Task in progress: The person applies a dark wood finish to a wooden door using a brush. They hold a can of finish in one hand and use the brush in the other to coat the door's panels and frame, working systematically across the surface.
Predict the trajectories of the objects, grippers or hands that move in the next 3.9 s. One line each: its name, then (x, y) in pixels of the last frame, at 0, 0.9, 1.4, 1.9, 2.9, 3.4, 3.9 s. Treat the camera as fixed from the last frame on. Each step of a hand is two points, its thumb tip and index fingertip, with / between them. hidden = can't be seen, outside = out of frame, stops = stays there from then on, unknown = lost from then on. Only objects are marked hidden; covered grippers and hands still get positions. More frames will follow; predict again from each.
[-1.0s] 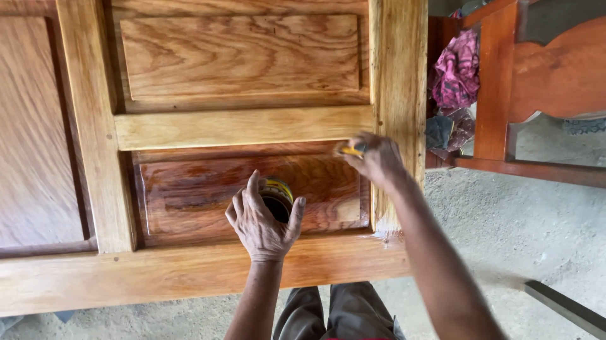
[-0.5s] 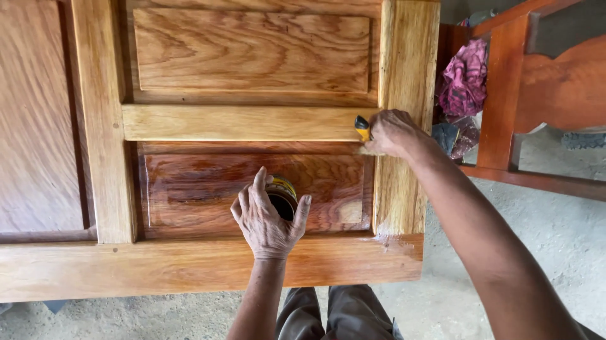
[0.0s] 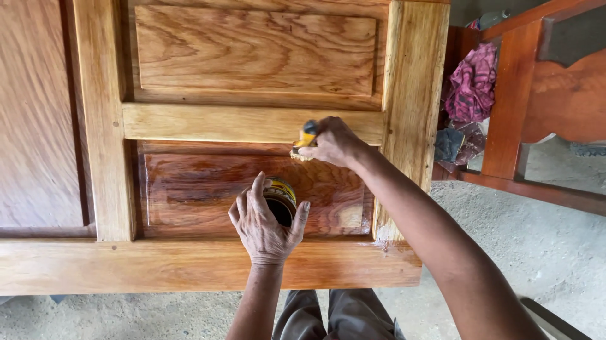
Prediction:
yellow can of wood finish: (278, 201) (285, 202) (286, 203) (285, 206) (294, 200) stops
yellow-handled paintbrush: (305, 142) (347, 216) (331, 232) (379, 228) (386, 204) (357, 170) (367, 179)
right hand: (305, 152)/(308, 141) (337, 210)/(340, 206) (322, 219)/(327, 216) (369, 219)/(376, 224) (376, 199)/(381, 206) (368, 158)/(368, 154) (370, 180)/(382, 163)

